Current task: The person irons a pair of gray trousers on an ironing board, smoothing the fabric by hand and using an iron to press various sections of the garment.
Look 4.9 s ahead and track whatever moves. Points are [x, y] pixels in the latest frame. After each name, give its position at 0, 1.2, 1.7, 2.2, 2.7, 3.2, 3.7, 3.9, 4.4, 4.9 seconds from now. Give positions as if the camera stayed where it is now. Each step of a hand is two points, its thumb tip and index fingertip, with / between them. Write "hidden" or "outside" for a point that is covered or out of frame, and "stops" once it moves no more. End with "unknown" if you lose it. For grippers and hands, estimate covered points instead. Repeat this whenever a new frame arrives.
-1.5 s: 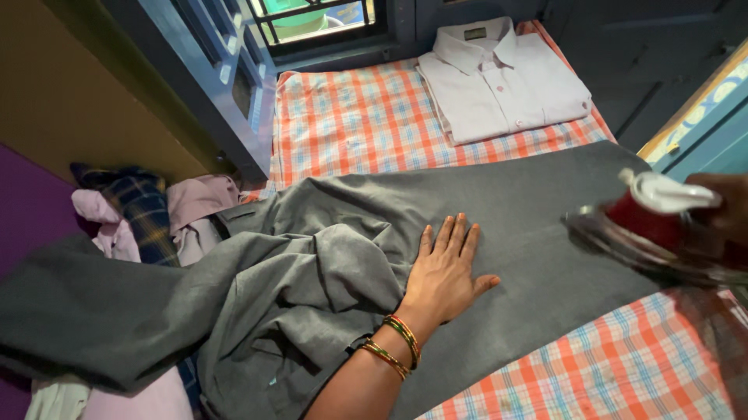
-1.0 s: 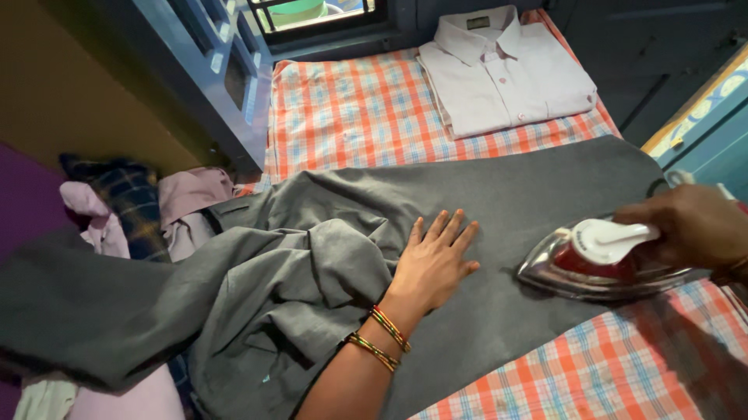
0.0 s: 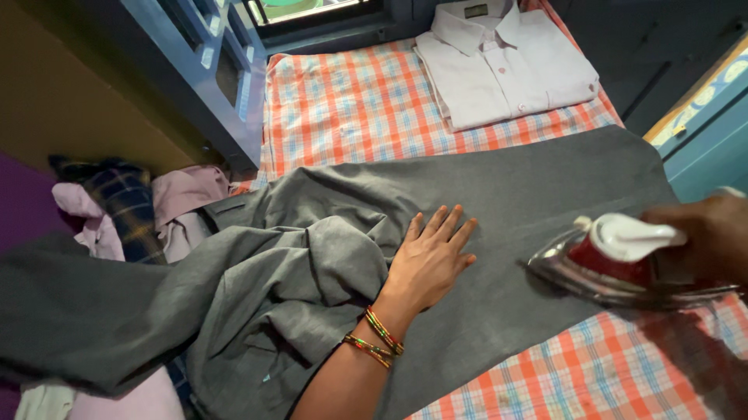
red and white electric iron: [625, 264] [575, 185] [611, 245] [543, 222] [488, 192] [534, 247] [552, 262] [537, 256] [456, 205] [469, 230]
left hand: [475, 257]/[472, 218] [519, 303]/[511, 242] [472, 287]/[435, 227] [427, 304]/[396, 215] [427, 302]/[392, 220] [425, 301]/[400, 205] [426, 301]/[402, 214] [426, 302]/[396, 210] [424, 303]/[391, 218] [428, 300]/[392, 220]
right hand: [645, 260]/[638, 237] [583, 156]/[587, 143] [629, 231]/[618, 219] [551, 205]/[545, 187] [493, 169]/[486, 145] [545, 231]/[544, 219] [590, 266]/[554, 208] [559, 257]/[529, 198] [452, 188]/[436, 139] [477, 220]/[457, 161]

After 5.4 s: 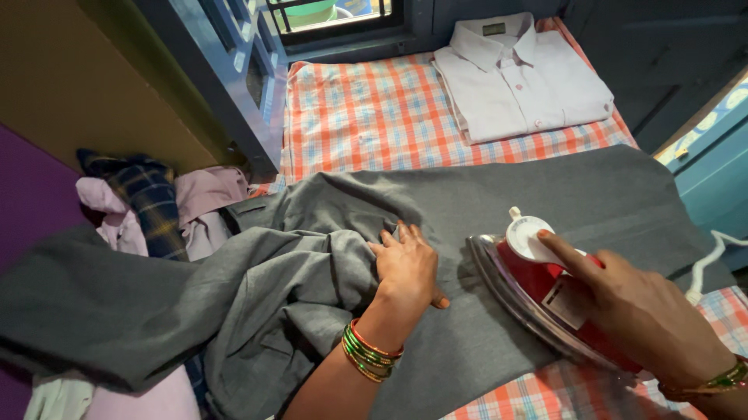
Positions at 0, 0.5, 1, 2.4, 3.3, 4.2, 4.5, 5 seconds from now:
red and white electric iron: [552, 292] [500, 259] [466, 217] [541, 210] [625, 270] [598, 202] [602, 200] [676, 227]
left hand: [441, 309]/[410, 229] [440, 309]/[408, 226] [442, 310]/[409, 224] [506, 281]/[461, 223] stops
right hand: [579, 300]/[550, 238] [509, 274]/[491, 200] [473, 196]/[452, 152] [554, 184]/[542, 144] [645, 249]/[627, 202] [617, 171]/[614, 133] [623, 171]/[615, 132] [701, 205]/[680, 168]

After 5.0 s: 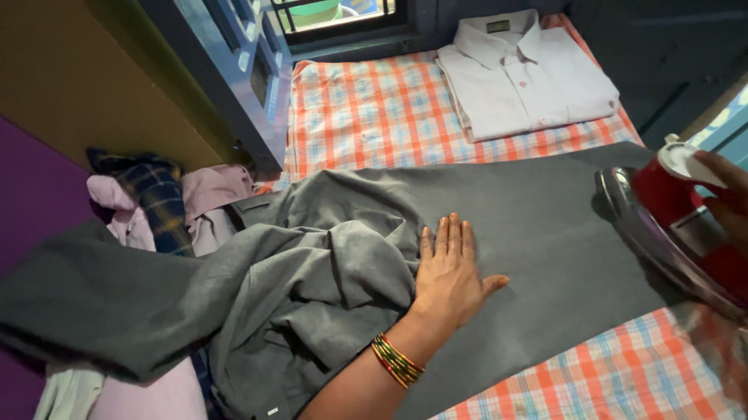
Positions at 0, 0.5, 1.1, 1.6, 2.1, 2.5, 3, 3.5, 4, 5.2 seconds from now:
red and white electric iron: [680, 222] [668, 249] [637, 280] [614, 278] [583, 293] [572, 305] [624, 279] [577, 228] [546, 180] [541, 178]
left hand: [507, 277]/[464, 221] [508, 277]/[464, 222] [504, 278]/[464, 222] [485, 264]/[466, 221] [472, 260]/[468, 223] stops
right hand: [706, 200]/[684, 163] [699, 244]/[677, 205] [677, 292]/[627, 237] [646, 274]/[627, 239] [613, 280]/[604, 264] [627, 297]/[600, 282] [654, 278]/[659, 255] [596, 218]/[621, 211] [566, 156]/[575, 155] [554, 160]/[556, 134]

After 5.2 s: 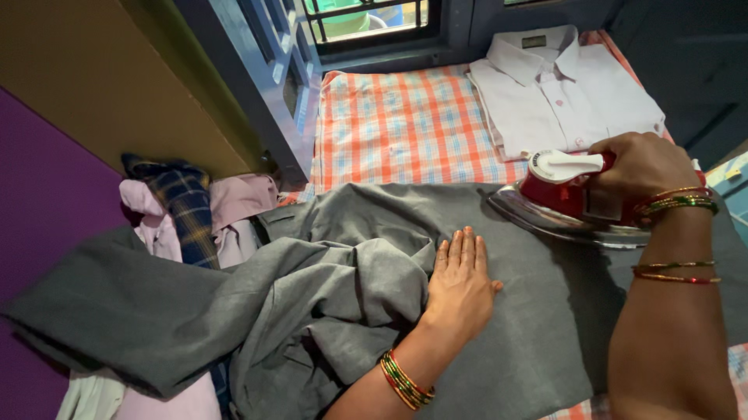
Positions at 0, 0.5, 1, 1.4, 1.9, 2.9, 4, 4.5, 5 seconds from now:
red and white electric iron: [575, 201] [552, 151] [486, 89] [483, 87] [480, 92] [492, 96] stops
gray trousers: [400, 286] [400, 286] [400, 286] [400, 286] [400, 286] [421, 284] [421, 291] [432, 298] [393, 298]
left hand: [499, 280]/[478, 236] [501, 281]/[477, 234] [498, 285]/[474, 236] [494, 283]/[473, 236] [496, 282]/[474, 234] [589, 389]/[581, 358] [617, 418]/[588, 404] outside outside/[348, 419]
right hand: [591, 183]/[594, 155] [574, 126]/[588, 117] [513, 106]/[522, 84] [504, 92]/[513, 86] [491, 115]/[499, 104] [529, 186]/[528, 180] [540, 157]/[539, 153] [487, 107]/[480, 108] [362, 190]/[360, 183]

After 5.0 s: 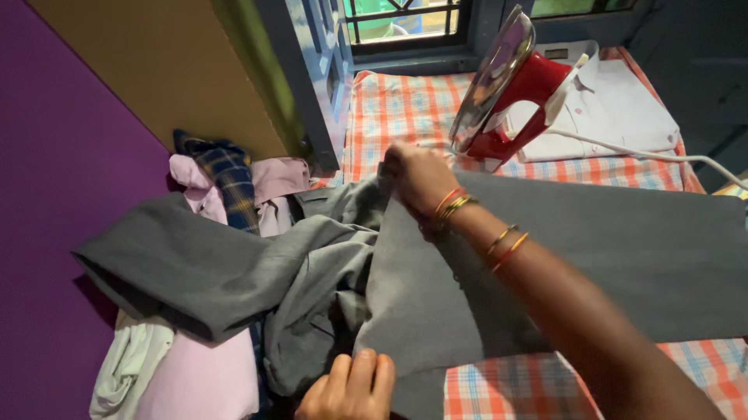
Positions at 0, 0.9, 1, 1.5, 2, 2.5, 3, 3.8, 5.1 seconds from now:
gray trousers: [415, 266] [418, 266] [420, 265] [414, 264] [397, 261] [408, 266] [408, 266] [408, 266] [400, 268]
left hand: [375, 374]/[370, 363] [391, 218]/[386, 222] [383, 229]/[388, 225] [374, 232]/[354, 237] [309, 220]/[303, 233] [409, 249]/[404, 230] [529, 288]/[526, 285] [508, 297]/[506, 299] [473, 293]/[475, 283]
right hand: [392, 169]/[391, 164] [475, 272]/[457, 245] [472, 275]/[456, 248] [444, 284]/[427, 245] [384, 301]/[361, 256] [621, 202]/[614, 186] [707, 202]/[719, 205] [650, 201]/[682, 209] [658, 209]/[684, 212]

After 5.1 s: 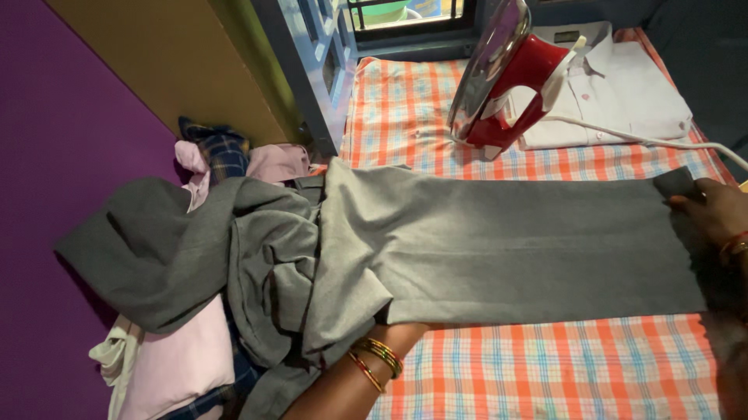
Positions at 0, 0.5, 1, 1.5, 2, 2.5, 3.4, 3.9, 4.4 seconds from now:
left hand: [460, 276]/[464, 267] [376, 246]/[381, 246] [393, 364]/[385, 368] [460, 316]/[460, 308] [476, 294]/[471, 294] [449, 199]/[418, 171] [447, 199]/[414, 166] [440, 198]/[406, 170] [440, 199]/[404, 170]
right hand: [664, 195]/[692, 198] [677, 194]/[690, 202] [695, 228]/[723, 193] [696, 246]/[688, 204] [706, 218]/[706, 189] [696, 201]/[702, 180] [537, 240]/[537, 201] [638, 205]/[655, 175] [537, 109]/[554, 79]

